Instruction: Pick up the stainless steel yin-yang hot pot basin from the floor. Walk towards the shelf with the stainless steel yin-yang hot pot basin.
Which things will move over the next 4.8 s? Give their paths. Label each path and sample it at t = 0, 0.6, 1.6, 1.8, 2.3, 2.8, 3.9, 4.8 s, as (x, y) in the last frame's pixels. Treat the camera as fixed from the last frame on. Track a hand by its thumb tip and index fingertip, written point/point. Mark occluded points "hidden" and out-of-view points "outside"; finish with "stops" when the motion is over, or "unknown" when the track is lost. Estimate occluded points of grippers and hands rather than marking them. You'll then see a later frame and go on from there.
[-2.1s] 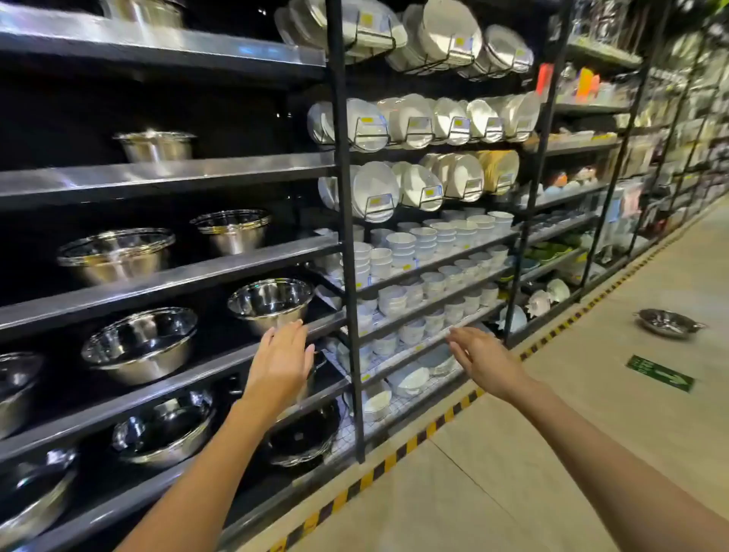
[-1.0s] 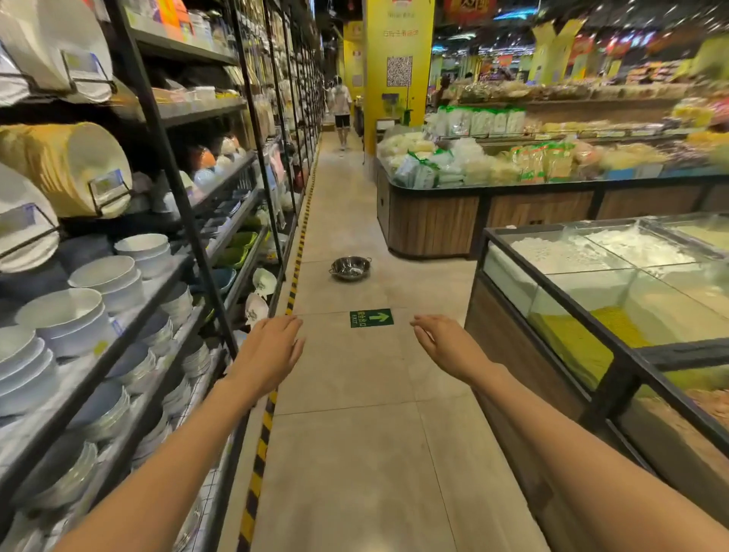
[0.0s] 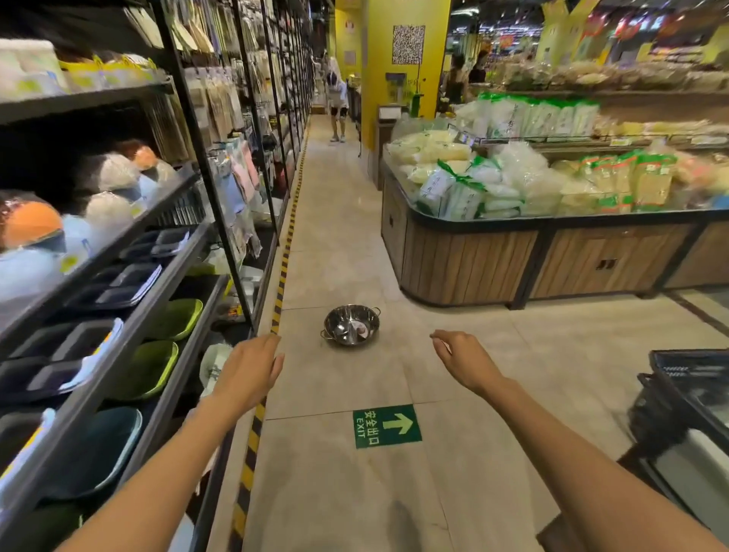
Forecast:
stainless steel divided hot pot basin: (351, 326) (351, 326) (351, 326) (350, 327) (350, 327) (343, 300) (302, 190) (345, 350)
left hand: (285, 352)/(282, 344) (315, 243)/(311, 235) (327, 307)/(323, 302) (327, 319)/(323, 314) (326, 323)/(326, 320) (322, 300)/(321, 292) (277, 205)/(255, 184) (430, 376)/(410, 377)
right hand: (436, 339)/(436, 345) (395, 239)/(395, 241) (373, 308)/(375, 305) (373, 319)/(374, 316) (374, 323)/(375, 314) (363, 297)/(368, 290) (329, 186)/(320, 168) (306, 298)/(266, 279)

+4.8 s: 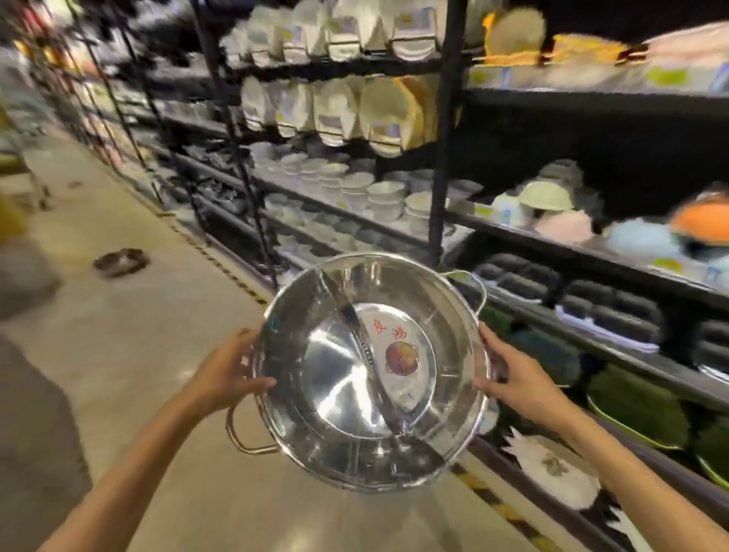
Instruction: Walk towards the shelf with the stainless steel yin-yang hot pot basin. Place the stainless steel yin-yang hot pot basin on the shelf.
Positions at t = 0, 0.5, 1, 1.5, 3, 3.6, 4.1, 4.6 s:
stainless steel divided hot pot basin: (371, 371) (214, 301) (158, 238) (94, 206) (85, 174) (139, 177) (171, 198) (208, 239)
left hand: (274, 382)/(279, 325) (139, 337)/(119, 285) (104, 276)/(75, 241) (50, 235)/(36, 216) (67, 183)/(75, 175) (128, 178)/(140, 172) (166, 199)/(178, 195) (204, 236)/(214, 231)
right hand: (465, 383)/(476, 316) (289, 293)/(291, 251) (220, 233)/(213, 204) (156, 207)/(151, 185) (124, 184)/(135, 174) (160, 192)/(177, 187) (180, 214)/(195, 211) (216, 248)/(227, 243)

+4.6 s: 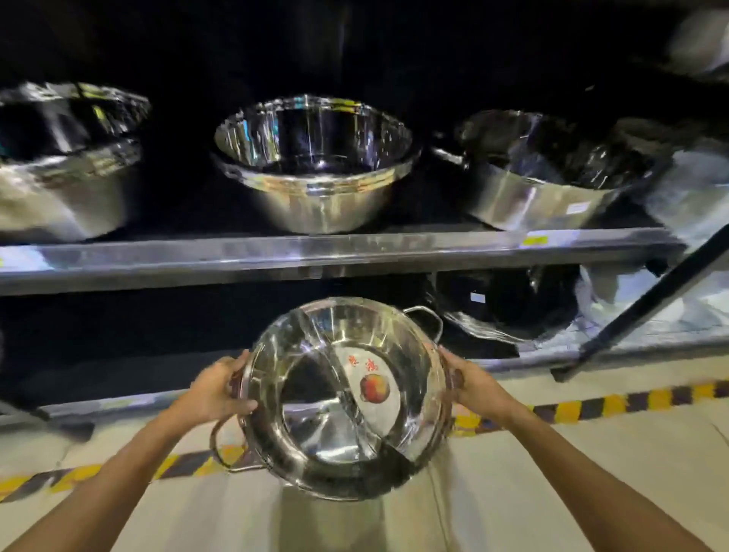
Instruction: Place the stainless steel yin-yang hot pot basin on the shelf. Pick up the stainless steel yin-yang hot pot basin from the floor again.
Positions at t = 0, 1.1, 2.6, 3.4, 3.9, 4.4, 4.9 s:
stainless steel divided hot pot basin: (345, 397) (330, 322) (336, 307) (325, 318) stops
left hand: (260, 405)/(260, 351) (261, 330)/(248, 297) (266, 298)/(253, 286) unknown
right hand: (437, 398)/(437, 346) (395, 327)/(402, 295) (394, 304)/(400, 286) outside unknown

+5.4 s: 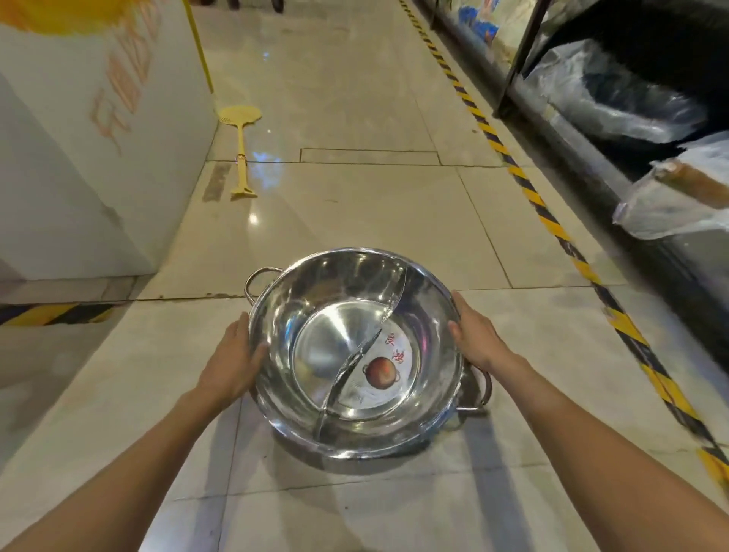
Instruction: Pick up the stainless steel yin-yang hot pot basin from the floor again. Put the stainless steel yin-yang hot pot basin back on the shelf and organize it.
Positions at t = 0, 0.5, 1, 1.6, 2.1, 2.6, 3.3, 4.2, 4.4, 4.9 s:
stainless steel divided hot pot basin: (357, 352) (356, 352) (400, 322) hidden hidden hidden outside outside outside outside
left hand: (269, 342)/(255, 321) (267, 355)/(257, 320) (281, 326)/(296, 261) unknown
right hand: (450, 323)/(446, 293) (452, 338)/(448, 298) (517, 338)/(517, 285) unknown

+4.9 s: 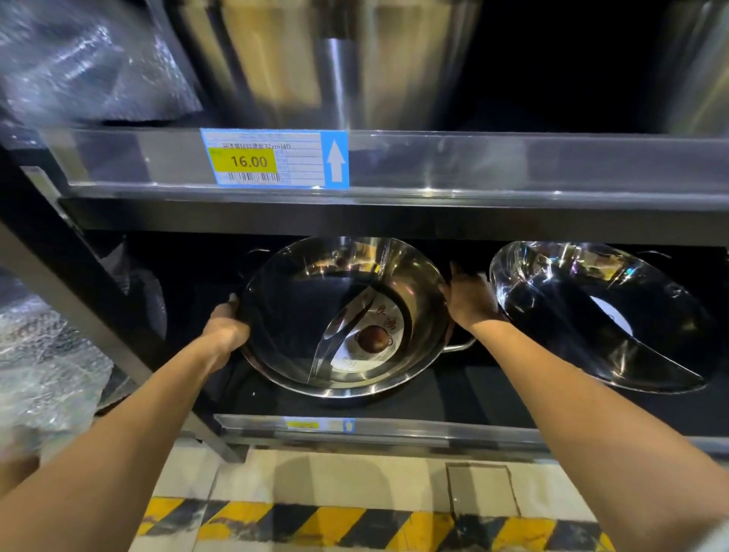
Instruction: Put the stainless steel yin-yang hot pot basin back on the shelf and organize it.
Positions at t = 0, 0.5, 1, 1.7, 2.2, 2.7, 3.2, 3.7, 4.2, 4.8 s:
stainless steel divided hot pot basin: (604, 315) (604, 315) (604, 315) (604, 315) (604, 315) (604, 315) (615, 316) (619, 313) (619, 311) (615, 309)
left hand: (252, 326)/(241, 300) (270, 347)/(264, 328) (268, 344)/(260, 313) (262, 340)/(246, 310) (260, 332)/(240, 302) (602, 359)/(553, 344) (592, 363)/(530, 336) (569, 350)/(529, 332) (583, 359)/(524, 310) (575, 355)/(522, 306)
right hand: (443, 279)/(453, 262) (452, 336)/(455, 324) (438, 338)/(461, 302) (422, 347)/(449, 300) (450, 340)/(463, 334) (726, 365)/outside (704, 379)/(709, 377) (699, 373)/(710, 361) (695, 378)/(699, 351) (687, 375)/(695, 349)

